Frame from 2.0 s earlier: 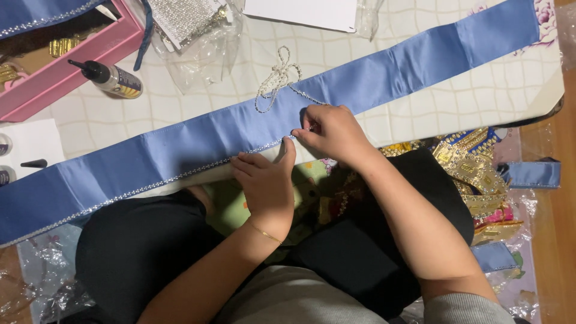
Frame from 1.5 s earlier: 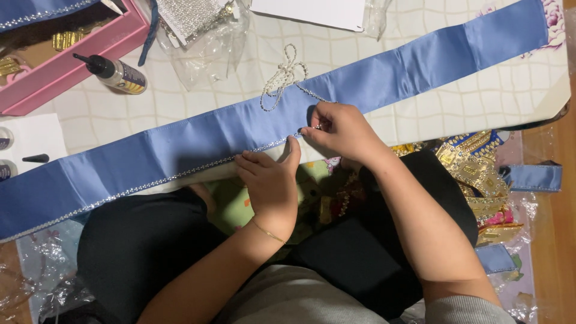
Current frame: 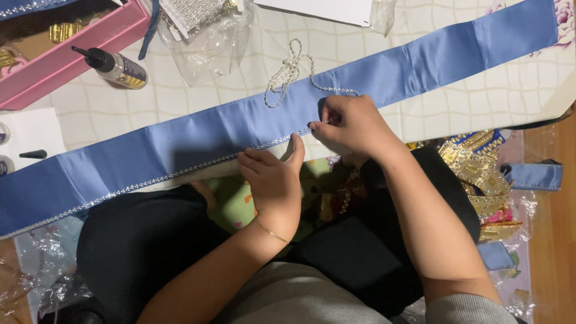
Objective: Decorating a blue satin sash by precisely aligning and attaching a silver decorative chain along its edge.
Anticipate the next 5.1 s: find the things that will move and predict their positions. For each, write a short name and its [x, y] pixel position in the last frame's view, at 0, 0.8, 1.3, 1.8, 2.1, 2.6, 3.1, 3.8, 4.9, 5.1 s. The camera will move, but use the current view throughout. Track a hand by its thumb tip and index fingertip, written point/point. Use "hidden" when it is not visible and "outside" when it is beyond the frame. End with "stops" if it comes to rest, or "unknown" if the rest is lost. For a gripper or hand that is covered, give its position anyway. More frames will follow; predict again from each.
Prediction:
silver rhinestone chain: [304, 131] [303, 132] [304, 132] [304, 132] [304, 132] [296, 137] [279, 146] [270, 148] [239, 158] [238, 158]
left hand: [272, 163]/[294, 133] [272, 163]/[293, 132] [273, 164]/[295, 132] [271, 162]/[297, 131] [269, 159]/[297, 130] [272, 161]/[286, 135] [267, 169]/[265, 146] [273, 172]/[267, 147] [231, 169]/[227, 159] [231, 168]/[225, 160]
right hand: [318, 131]/[329, 126] [313, 131]/[330, 125] [313, 132]/[329, 126] [313, 132]/[327, 125] [315, 132]/[327, 124] [308, 142]/[304, 133] [285, 155]/[274, 149] [280, 156]/[271, 146] [245, 160]/[243, 156] [244, 159]/[243, 155]

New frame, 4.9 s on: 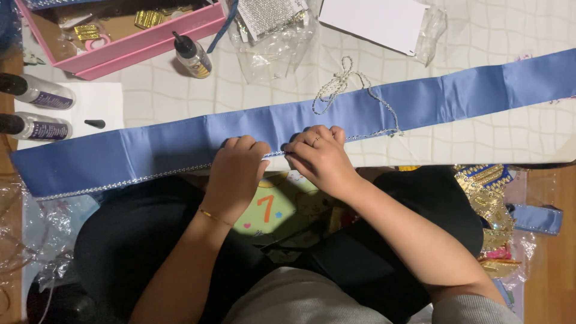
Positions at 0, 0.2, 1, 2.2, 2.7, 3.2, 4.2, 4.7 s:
silver rhinestone chain: [278, 154] [277, 154] [293, 152] [334, 141] [332, 140] [327, 141] [314, 145] [306, 148]
left hand: [266, 165]/[265, 154] [266, 164]/[262, 155] [280, 161]/[284, 148] [323, 166]/[330, 141] [326, 163]/[331, 138] [311, 167]/[317, 137] [305, 172]/[310, 146] [306, 166]/[307, 155]
right hand: [288, 155]/[287, 151] [286, 154]/[285, 151] [306, 155]/[303, 145] [352, 148]/[341, 140] [350, 149]/[337, 140] [354, 150]/[342, 139] [332, 154]/[319, 142] [321, 155]/[310, 137]

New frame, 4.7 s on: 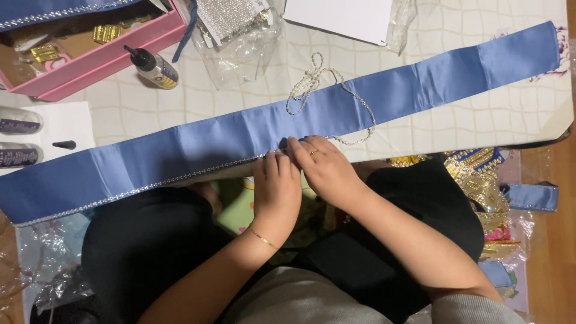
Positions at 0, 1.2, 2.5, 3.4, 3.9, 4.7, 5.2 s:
silver rhinestone chain: [285, 148] [300, 145] [312, 137] [319, 137] [317, 138] [312, 141] [305, 144]
left hand: [287, 167]/[288, 155] [282, 192]/[287, 170] [320, 183]/[318, 151] [322, 182]/[319, 145] [320, 182]/[320, 144] [321, 184]/[320, 168] [302, 189]/[307, 174]
right hand: [299, 155]/[286, 137] [285, 166]/[269, 146] [323, 144]/[317, 121] [328, 137]/[328, 115] [328, 137]/[324, 115] [338, 152]/[329, 119] [325, 151]/[311, 128]

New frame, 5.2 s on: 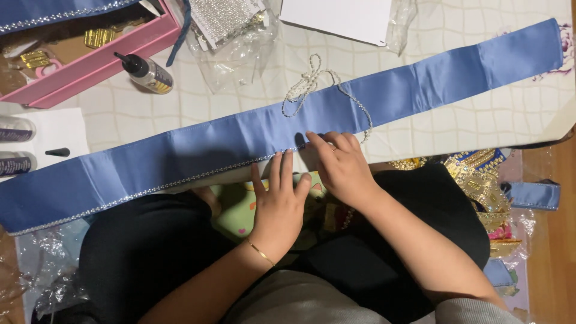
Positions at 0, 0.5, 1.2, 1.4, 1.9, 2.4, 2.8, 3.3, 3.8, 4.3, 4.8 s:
silver rhinestone chain: [301, 147] [293, 150] [293, 151] [291, 152] [289, 154] [286, 154] [275, 160] [261, 163] [253, 164] [255, 161] [246, 168]
left hand: [299, 192]/[304, 177] [304, 186]/[303, 178] [297, 196]/[297, 187] [295, 195]/[296, 186] [292, 194]/[294, 189] [288, 189]/[290, 187] [285, 195]/[285, 191] [269, 207]/[269, 202] [264, 205]/[264, 197] [268, 199]/[268, 189] [242, 206]/[239, 198]
right hand: [322, 154]/[308, 130] [309, 162]/[294, 137] [311, 156]/[294, 130] [307, 161]/[286, 134] [305, 162]/[283, 135] [303, 163]/[283, 137] [293, 165]/[272, 142] [280, 168]/[253, 146] [260, 170]/[243, 148] [276, 170]/[246, 144] [268, 169]/[241, 148]

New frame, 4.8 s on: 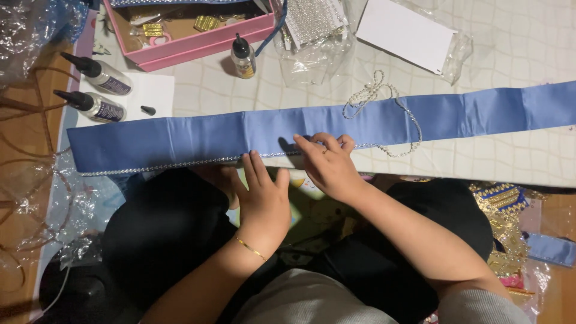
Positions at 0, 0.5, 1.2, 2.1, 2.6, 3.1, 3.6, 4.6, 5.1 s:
silver rhinestone chain: [290, 154] [289, 154] [353, 142] [346, 140] stops
left hand: [277, 188]/[278, 180] [278, 188]/[279, 175] [342, 197]/[340, 196] [318, 139]/[316, 124] [318, 142]/[316, 125] [332, 140]/[316, 120] stops
right hand: [308, 158]/[294, 133] [307, 154]/[292, 134] [367, 126]/[379, 133] [354, 145]/[359, 141] stops

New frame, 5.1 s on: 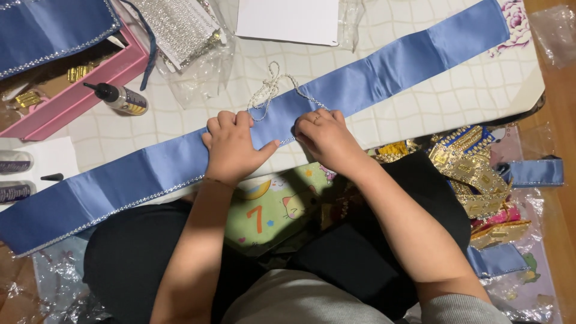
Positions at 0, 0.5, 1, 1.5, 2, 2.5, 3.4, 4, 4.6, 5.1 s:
silver rhinestone chain: [289, 140] [289, 141] [288, 141] [289, 141] [273, 151] [270, 152] [275, 149] [271, 153] [263, 154] [262, 154]
left hand: [277, 144]/[249, 127] [276, 143]/[250, 128] [265, 149]/[251, 129] [264, 151]/[253, 130] [263, 152]/[254, 131] [262, 152]/[253, 132] [260, 152]/[252, 132] [256, 156]/[255, 133] [251, 157]/[256, 130] [247, 160]/[257, 130]
right hand: [297, 139]/[300, 137] [299, 139]/[301, 136] [298, 139]/[300, 136] [300, 140]/[302, 137] [284, 159]/[281, 150] [274, 165]/[271, 155] [286, 161]/[281, 152] [274, 164]/[269, 157] [260, 169]/[253, 157] [255, 176]/[248, 163]

